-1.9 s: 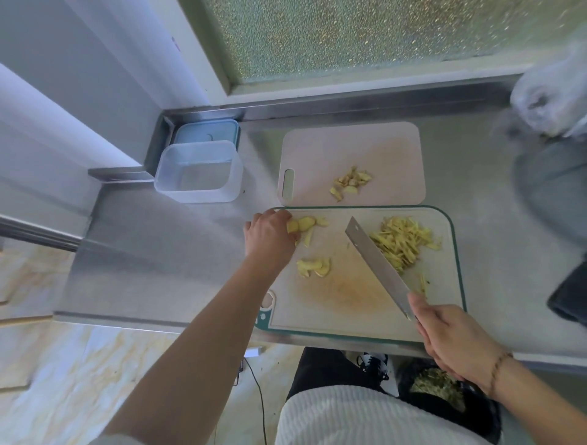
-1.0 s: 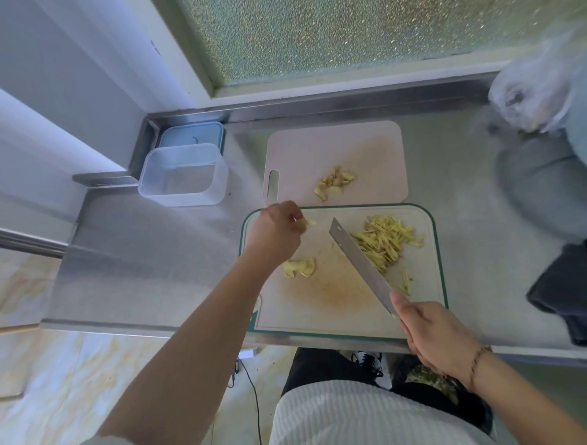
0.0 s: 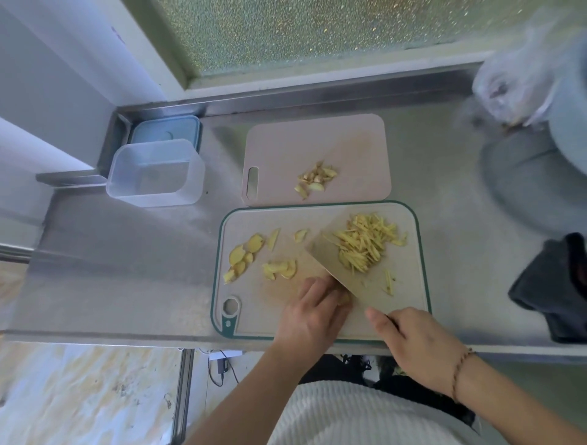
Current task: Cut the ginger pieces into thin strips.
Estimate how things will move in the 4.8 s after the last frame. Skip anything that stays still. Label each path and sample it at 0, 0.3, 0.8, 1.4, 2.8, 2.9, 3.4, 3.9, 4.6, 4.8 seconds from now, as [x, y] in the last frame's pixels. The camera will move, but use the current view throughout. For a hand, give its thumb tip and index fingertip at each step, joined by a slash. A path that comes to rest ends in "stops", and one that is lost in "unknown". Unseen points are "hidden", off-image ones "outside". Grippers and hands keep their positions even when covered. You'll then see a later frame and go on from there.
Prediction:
cleaver with black handle: [349, 275] [344, 271] [333, 279] [334, 277] [330, 275] [330, 274] [334, 270] [324, 263] [332, 268] [329, 275]
right hand: [366, 308]/[400, 344] [364, 306]/[399, 340] [359, 311]/[385, 344] [360, 308]/[386, 348] [354, 303]/[379, 345] [354, 302]/[379, 344] [356, 300]/[381, 342] [346, 284]/[378, 321] [355, 291]/[388, 329] [353, 302]/[384, 342]

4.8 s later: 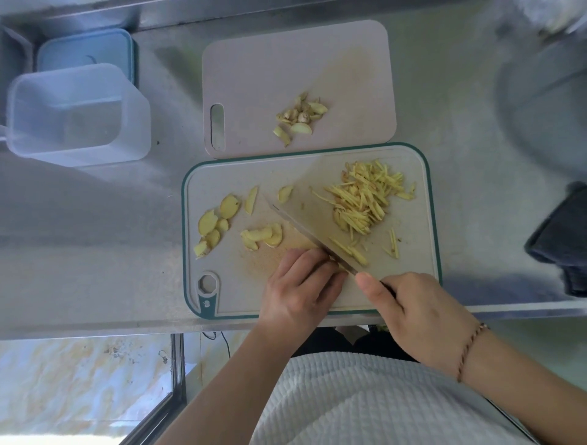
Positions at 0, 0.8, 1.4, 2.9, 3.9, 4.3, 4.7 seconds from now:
cleaver with black handle: [327, 246] [321, 244] [327, 242] [331, 255] [326, 250] [329, 255] [330, 258]
left hand: [335, 263]/[329, 264] [331, 267]/[329, 261] [331, 268]/[328, 262] [327, 267]/[326, 263] [317, 266]/[325, 263] stops
right hand: [361, 280]/[396, 323] [353, 283]/[391, 323] [354, 283]/[390, 321] [359, 292]/[393, 333] [347, 287]/[383, 327] [353, 293]/[387, 334] [351, 294]/[389, 336]

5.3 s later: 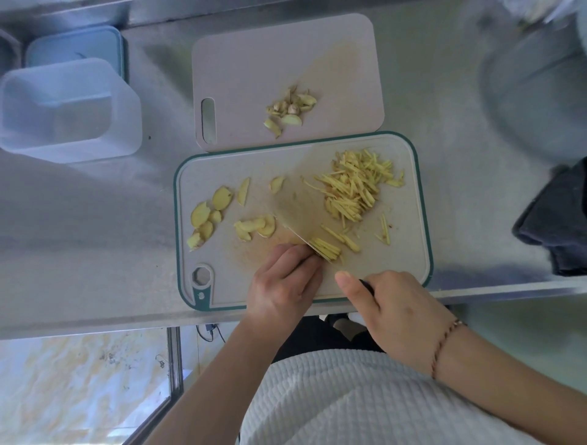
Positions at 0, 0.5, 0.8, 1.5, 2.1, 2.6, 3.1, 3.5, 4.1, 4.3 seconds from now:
cleaver with black handle: [317, 242] [311, 234] [310, 242] [313, 228] [365, 238] [354, 225] [319, 229] [322, 238] stops
stack of ginger slices: [327, 249] [327, 248] [326, 248] [341, 244] hidden hidden hidden hidden hidden hidden
left hand: [316, 259]/[316, 253] [315, 259]/[315, 254] [314, 258]/[312, 255] [301, 257]/[311, 255] [253, 212]/[259, 198] [275, 183]/[276, 178] [181, 225]/[184, 220] [209, 192]/[222, 190] [217, 194]/[231, 193] [219, 196]/[234, 196]
right hand: [340, 276]/[376, 318] [333, 270]/[369, 311] [338, 276]/[376, 317] [344, 259]/[382, 298] [401, 248]/[441, 282] [383, 240]/[429, 282] [346, 249]/[388, 297] [348, 258]/[389, 312] stops

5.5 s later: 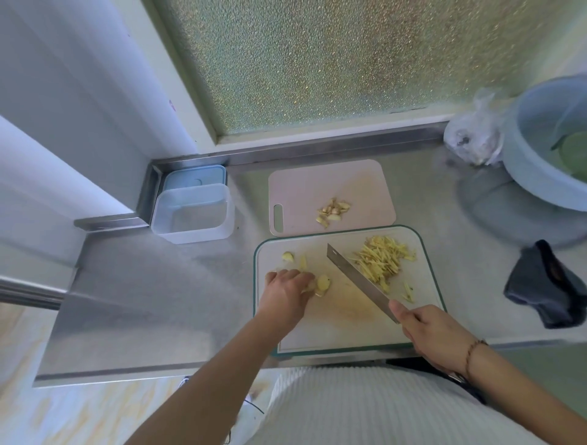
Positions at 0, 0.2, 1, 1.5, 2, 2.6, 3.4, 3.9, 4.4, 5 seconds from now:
cleaver with black handle: [367, 287] [366, 288] [370, 292] [370, 295] [378, 288] [370, 294] [357, 285] [353, 282] stops
stack of ginger slices: [322, 284] [322, 285] hidden hidden [357, 291] [360, 298] [357, 296] stops
left hand: [306, 295]/[310, 284] [293, 294]/[296, 288] [326, 284]/[323, 273] [326, 283]/[322, 270] [358, 298]/[350, 297] [355, 300]/[356, 297] [352, 302]/[354, 297] stops
right hand: [388, 300]/[420, 334] [389, 302]/[421, 334] [395, 306]/[423, 337] [393, 306]/[424, 337] [400, 305]/[431, 337] [386, 307]/[416, 344] [378, 301]/[405, 339] [375, 294]/[402, 334] stops

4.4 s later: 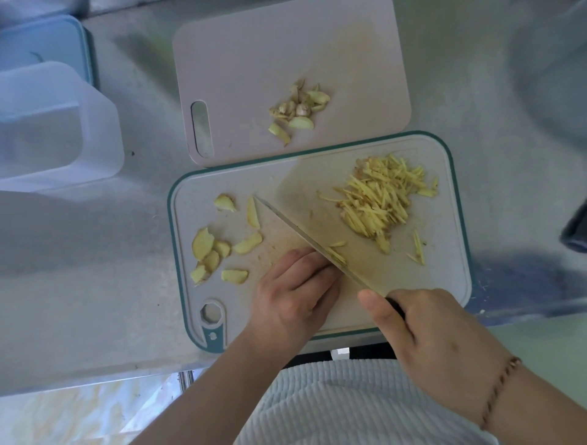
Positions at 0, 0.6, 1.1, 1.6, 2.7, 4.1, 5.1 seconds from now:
cleaver with black handle: [328, 254] [327, 256] [318, 243] [313, 244] [312, 237] [307, 252] [322, 281]
left hand: [331, 267]/[333, 260] [329, 266]/[332, 261] [332, 268]/[330, 264] [331, 268]/[329, 266] [329, 269]/[328, 265] [325, 267]/[322, 266] [306, 282]/[306, 282]
right hand: [365, 295]/[407, 341] [366, 296]/[407, 344] [355, 281]/[401, 326] [348, 279]/[387, 328] [337, 282]/[375, 323] [338, 297]/[373, 338] [366, 324]/[411, 369]

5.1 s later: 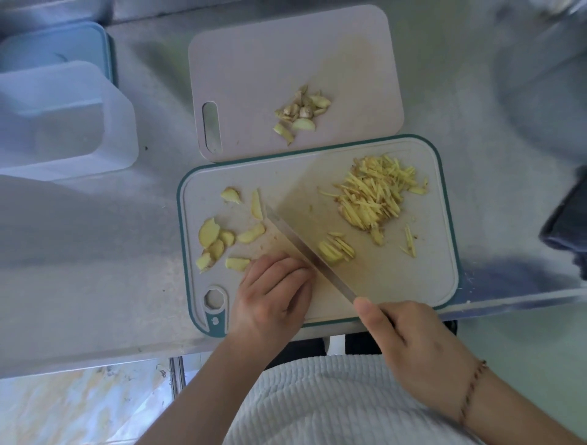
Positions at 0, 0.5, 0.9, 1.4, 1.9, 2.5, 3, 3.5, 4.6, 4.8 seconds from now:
cleaver with black handle: [321, 264] [351, 228] [338, 198] [336, 196] [322, 206] [337, 218] [302, 234] [323, 236] [349, 218] [339, 219]
round ginger slices: [209, 232] [209, 232] [208, 236] [219, 243] [216, 248] [301, 261] stops
left hand: [305, 271]/[305, 271] [237, 241]/[239, 238] [213, 243]/[208, 228] [213, 250]/[214, 235] [211, 245]/[214, 234] [273, 257]/[256, 244] [384, 234]/[362, 215] [190, 207]/[199, 199] [216, 269]/[208, 254] [218, 271]/[209, 252]
right hand: [361, 301]/[401, 345] [386, 255]/[424, 297] [371, 213]/[394, 274] [375, 202]/[396, 275] [364, 218]/[387, 286] [372, 270]/[403, 290] [356, 278]/[410, 297] [366, 285]/[391, 278] [392, 285]/[425, 306] [379, 271]/[420, 305]

